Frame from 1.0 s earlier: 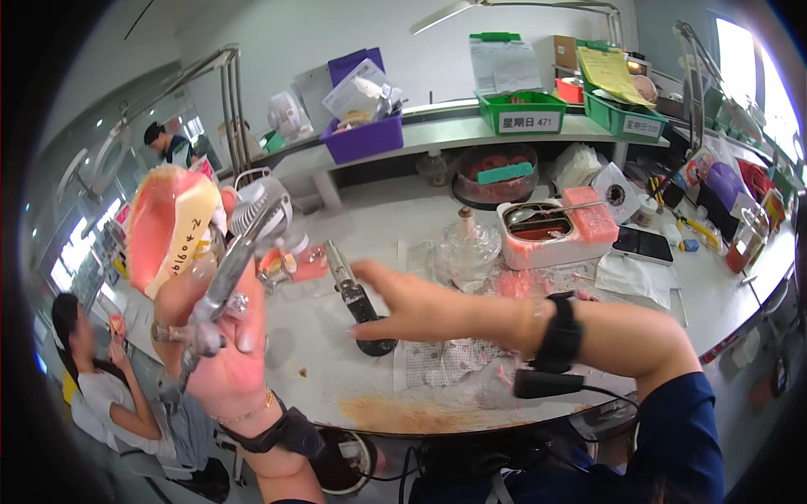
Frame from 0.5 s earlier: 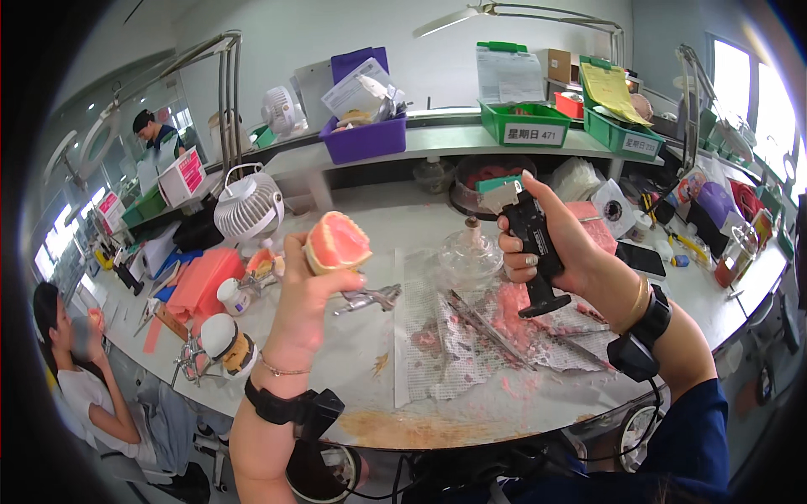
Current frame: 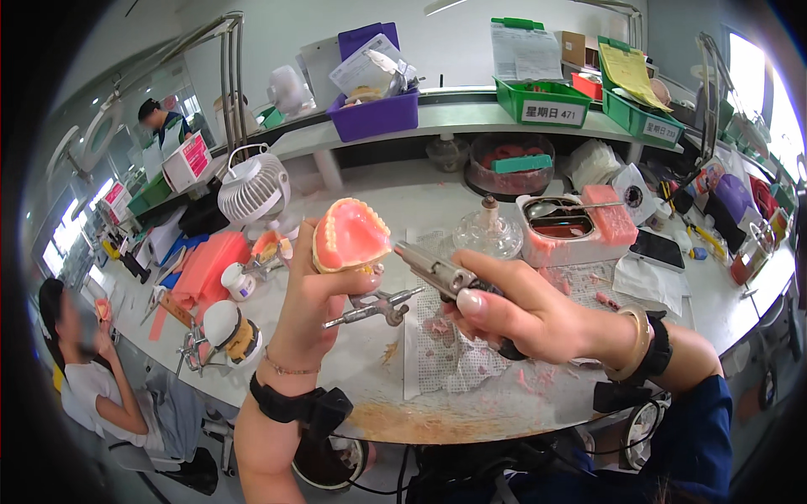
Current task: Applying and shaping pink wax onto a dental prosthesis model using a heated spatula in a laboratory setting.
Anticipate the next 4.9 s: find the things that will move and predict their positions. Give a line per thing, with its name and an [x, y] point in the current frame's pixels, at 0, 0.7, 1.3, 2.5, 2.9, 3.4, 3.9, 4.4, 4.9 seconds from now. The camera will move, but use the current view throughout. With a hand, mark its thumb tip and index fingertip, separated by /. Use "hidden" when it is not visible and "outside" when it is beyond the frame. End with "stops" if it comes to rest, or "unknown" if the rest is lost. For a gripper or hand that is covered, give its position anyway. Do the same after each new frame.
upper wax denture on articulator: [351, 237] [363, 241] [354, 242] [346, 223] [356, 229] [371, 239] [367, 256] [296, 224] [152, 236]
black butane torch: [473, 296] [528, 244] [521, 256] [515, 273] [529, 257] [484, 305] [544, 296] [401, 238] [395, 232]
left hand: [371, 283]/[350, 231] [386, 282]/[356, 225] [382, 287]/[364, 215] [331, 233]/[335, 203] [353, 249]/[327, 210] [391, 273]/[332, 220] [396, 294]/[301, 228] [327, 253]/[233, 221] [106, 250]/[146, 216]
right hand: [458, 297]/[467, 311] [528, 179]/[504, 224] [535, 257]/[504, 259] [527, 234]/[491, 274] [530, 197]/[501, 239] [485, 307]/[474, 313] [557, 306]/[510, 295] [404, 204]/[384, 216] [306, 291]/[284, 268]

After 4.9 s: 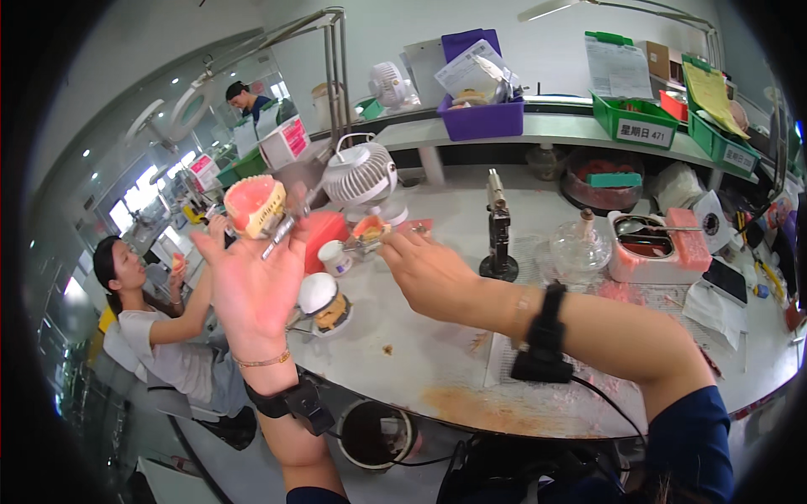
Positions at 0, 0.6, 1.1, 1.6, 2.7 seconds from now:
upper wax denture on articulator: [256, 207] [344, 227] [366, 233] [368, 238] [368, 244]
lower wax denture on articulator: [371, 232] [413, 229] [421, 264] [427, 272] [427, 272]
left hand: [212, 212]/[261, 186] [347, 245]/[347, 228] [373, 250]/[359, 243] [371, 251]/[372, 221] unknown
right hand: [407, 276]/[389, 252] [423, 254]/[418, 240] [443, 306]/[430, 295] [578, 381]/[569, 357] [731, 313]/[734, 267]

